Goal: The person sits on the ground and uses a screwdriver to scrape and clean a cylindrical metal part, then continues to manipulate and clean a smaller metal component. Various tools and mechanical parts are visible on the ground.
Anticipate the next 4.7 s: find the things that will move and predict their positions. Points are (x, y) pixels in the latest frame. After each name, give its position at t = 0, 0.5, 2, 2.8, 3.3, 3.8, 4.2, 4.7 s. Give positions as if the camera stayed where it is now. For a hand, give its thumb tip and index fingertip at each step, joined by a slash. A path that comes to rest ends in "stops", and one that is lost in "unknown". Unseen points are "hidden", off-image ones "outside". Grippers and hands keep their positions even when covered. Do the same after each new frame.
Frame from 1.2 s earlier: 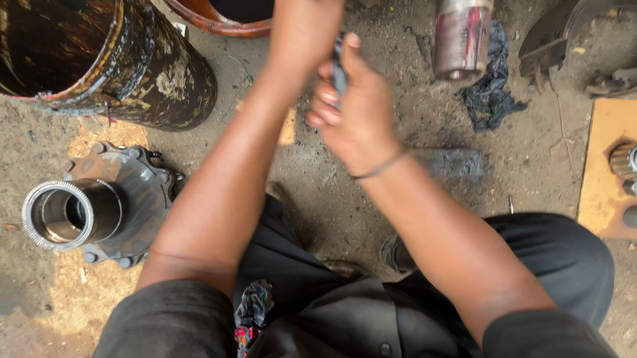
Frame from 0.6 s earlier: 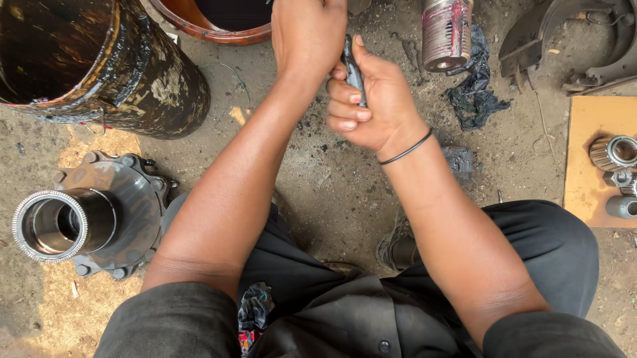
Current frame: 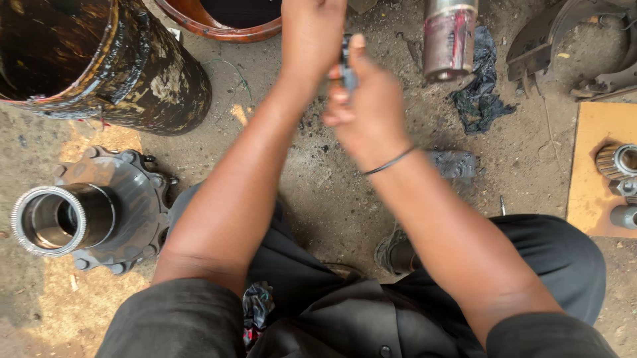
black and grey handled screwdriver: (346, 58) (347, 63) (348, 49) (356, 44) (371, 48) (362, 40) (373, 52) (361, 60)
left hand: outside/(344, 13) outside/(344, 20) (347, 7)/(335, 30) outside/(342, 16) outside/(353, 19) outside/(345, 22) outside/(358, 23) outside/(347, 28)
right hand: (369, 39)/(343, 74) (360, 47)/(336, 82) (364, 36)/(343, 68) (374, 23)/(354, 55) (381, 25)/(363, 52) (379, 23)/(362, 61) (385, 27)/(370, 53) (379, 39)/(360, 66)

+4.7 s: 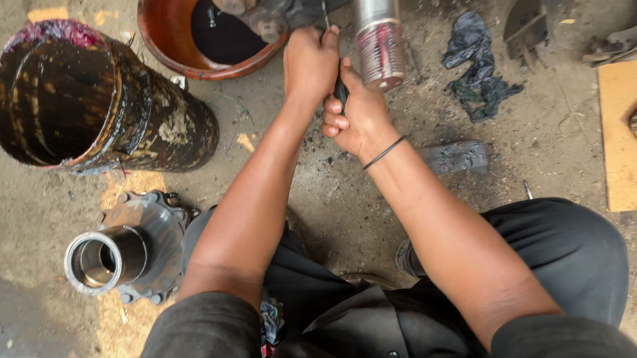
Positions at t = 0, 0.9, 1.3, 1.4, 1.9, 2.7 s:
black and grey handled screwdriver: (338, 76) (308, 69) (319, 79) (316, 75) (319, 78) (328, 84)
left hand: (332, 19)/(322, 48) (285, 12)/(285, 38) (296, 22)/(291, 31) (292, 24)/(289, 39) (299, 23)/(294, 34) (316, 33)/(319, 48)
right hand: (350, 54)/(335, 81) (317, 41)/(311, 84) (329, 52)/(315, 70) (325, 45)/(315, 77) (325, 48)/(317, 85) (332, 54)/(319, 75)

